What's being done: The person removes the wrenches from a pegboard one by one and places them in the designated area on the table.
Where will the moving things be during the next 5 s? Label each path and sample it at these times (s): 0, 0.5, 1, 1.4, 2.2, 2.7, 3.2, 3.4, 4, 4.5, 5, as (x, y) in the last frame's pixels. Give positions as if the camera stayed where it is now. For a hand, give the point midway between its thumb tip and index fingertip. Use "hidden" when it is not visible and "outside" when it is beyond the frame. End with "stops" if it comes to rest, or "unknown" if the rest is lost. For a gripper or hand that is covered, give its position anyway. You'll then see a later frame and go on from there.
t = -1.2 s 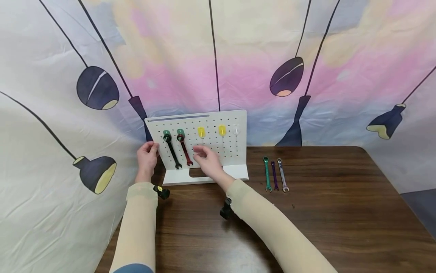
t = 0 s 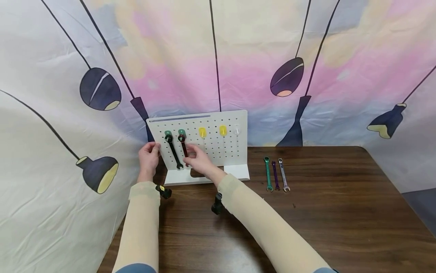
red wrench: (185, 151) (185, 151) (185, 156) (185, 159) (183, 162) (184, 161) (184, 161) (184, 160) (183, 159) (184, 163) (189, 167)
right hand: (178, 151) (177, 153) (178, 160) (178, 163) (176, 166) (176, 166) (177, 166) (176, 166) (176, 165) (178, 167) (182, 170)

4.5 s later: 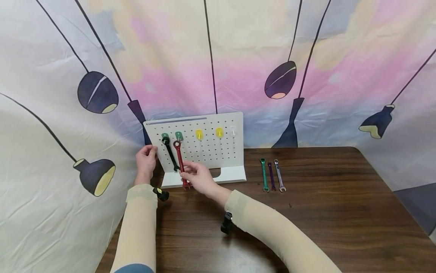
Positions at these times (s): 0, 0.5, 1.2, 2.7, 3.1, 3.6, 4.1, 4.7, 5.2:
red wrench: (181, 165) (187, 169) (199, 175) (250, 178) (264, 174) (282, 172) (288, 173) stops
right hand: (175, 169) (180, 172) (193, 180) (245, 180) (259, 177) (277, 175) (282, 175) stops

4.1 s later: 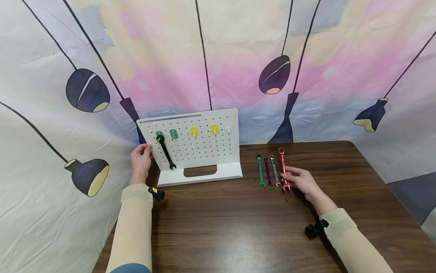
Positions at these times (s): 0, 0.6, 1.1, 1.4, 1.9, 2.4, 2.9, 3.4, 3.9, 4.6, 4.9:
right hand: (278, 171) (279, 172) (279, 173) (279, 173) (279, 173) (280, 174) (280, 174) (280, 173) (281, 167) (270, 159) (262, 160)

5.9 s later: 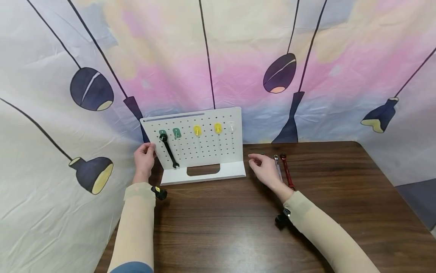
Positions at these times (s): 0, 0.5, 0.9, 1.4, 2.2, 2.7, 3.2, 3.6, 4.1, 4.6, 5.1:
right hand: (244, 158) (231, 157) (217, 157) (200, 156) (172, 154) (167, 153) (164, 153) (163, 153) (162, 154) stops

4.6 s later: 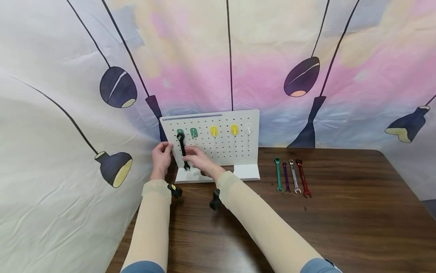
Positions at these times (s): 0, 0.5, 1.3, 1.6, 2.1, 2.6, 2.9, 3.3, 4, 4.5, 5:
black wrench: (184, 152) (184, 153) (185, 156) (184, 159) (183, 160) (183, 161) (182, 160) (183, 160) (182, 159) (183, 159) (186, 161)
right hand: (178, 153) (178, 155) (179, 158) (178, 160) (177, 162) (176, 163) (176, 163) (176, 161) (175, 161) (176, 162) (179, 163)

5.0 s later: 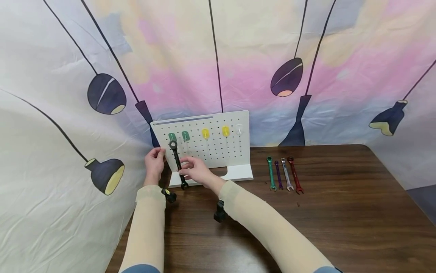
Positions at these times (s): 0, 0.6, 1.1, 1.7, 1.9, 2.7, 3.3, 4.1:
black wrench: (178, 165) (194, 171) (217, 175) (244, 175) (252, 176) (288, 170) (304, 171) (306, 173)
right hand: (172, 167) (188, 174) (211, 177) (239, 177) (247, 176) (284, 170) (299, 171) (302, 172)

